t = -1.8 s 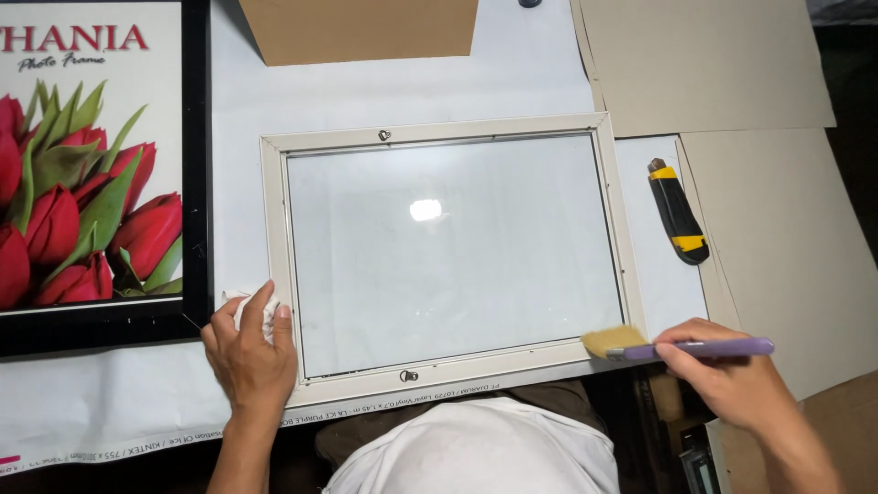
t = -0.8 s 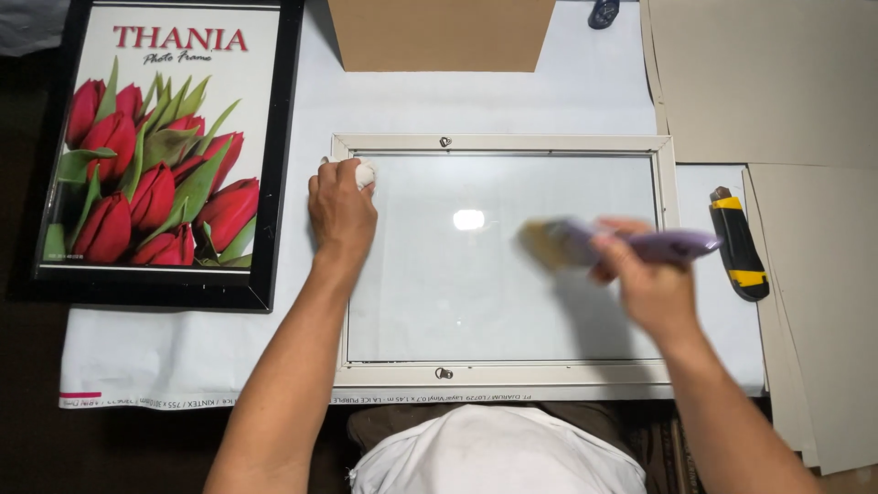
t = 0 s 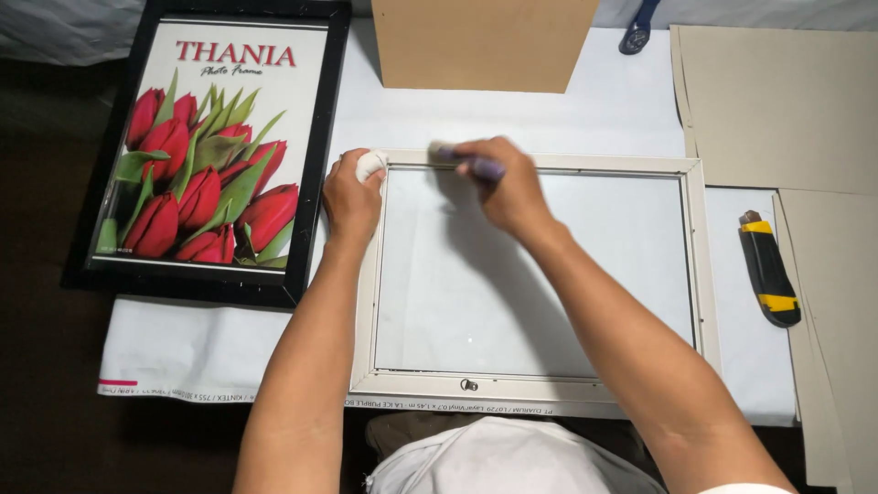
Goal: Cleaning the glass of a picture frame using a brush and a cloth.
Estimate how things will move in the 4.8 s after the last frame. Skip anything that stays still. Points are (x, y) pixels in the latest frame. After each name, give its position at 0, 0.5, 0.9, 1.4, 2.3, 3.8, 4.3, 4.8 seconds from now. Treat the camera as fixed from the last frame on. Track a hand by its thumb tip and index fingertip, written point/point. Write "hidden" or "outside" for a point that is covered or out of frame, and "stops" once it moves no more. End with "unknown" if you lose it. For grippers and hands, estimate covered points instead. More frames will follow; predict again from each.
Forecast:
purple-handled paintbrush: (464, 161) (515, 226) (405, 326) (457, 197) (475, 193) (424, 269) (673, 282) (743, 363)
white cloth: (368, 166) (361, 244) (351, 276) (384, 203) (432, 116) stops
left hand: (382, 174)/(369, 154) (364, 257)/(356, 228) (362, 283)/(349, 261) (392, 211)/(386, 190) (372, 230)/(362, 206) (376, 245)/(377, 220) (384, 245)/(381, 220) (391, 250)/(381, 224)
right hand: (459, 164)/(457, 150) (505, 237)/(499, 220) (407, 353)/(393, 336) (454, 190)/(453, 182) (466, 188)/(468, 184) (411, 268)/(414, 256) (660, 277)/(661, 279) (746, 360)/(735, 352)

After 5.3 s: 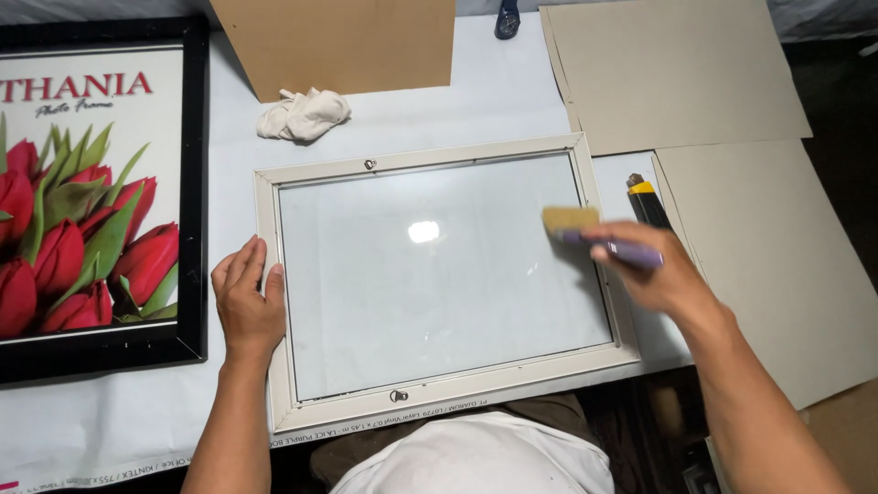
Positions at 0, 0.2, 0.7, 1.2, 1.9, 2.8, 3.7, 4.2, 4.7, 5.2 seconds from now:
purple-handled paintbrush: (598, 239) (639, 368) (487, 214) (437, 182) (294, 204) (294, 185) (440, 183) (402, 212) (588, 185) (349, 254)
left hand: (276, 267)/(260, 241) (279, 267)/(264, 242) (275, 265)/(258, 240) (271, 264)/(251, 236) (253, 268)/(246, 238) (274, 263)/(241, 235) (267, 262)/(247, 236) (270, 264)/(240, 231) (281, 267)/(249, 232) (266, 264)/(247, 233)
right hand: (595, 254)/(586, 235) (649, 392)/(618, 375) (492, 225)/(490, 209) (457, 188)/(447, 172) (317, 212)/(305, 196) (307, 168)/(313, 172) (459, 178)/(459, 177) (420, 204)/(420, 199) (613, 188)/(617, 201) (370, 249)/(373, 242)

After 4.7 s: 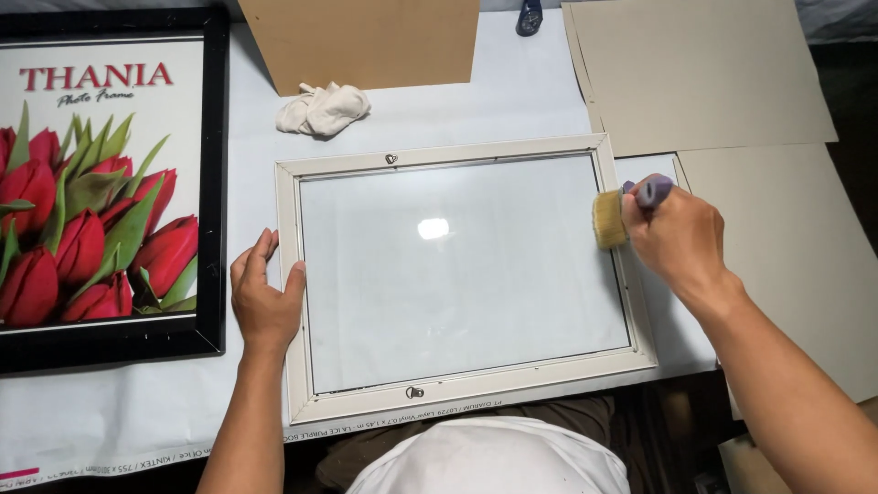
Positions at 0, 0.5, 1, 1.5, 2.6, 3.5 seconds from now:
purple-handled paintbrush: (632, 204) (380, 263) (560, 256) (598, 267) (692, 267) (637, 299)
left hand: (297, 268)/(266, 232) (282, 264)/(263, 233) (292, 267)/(262, 234) (293, 265)/(265, 234) (296, 264)/(265, 232) (405, 426)/(413, 401)
right hand: (633, 197)/(636, 210) (391, 253)/(392, 246) (570, 248)/(569, 244) (615, 244)/(621, 240) (669, 287)/(684, 293) (651, 207)/(682, 188)

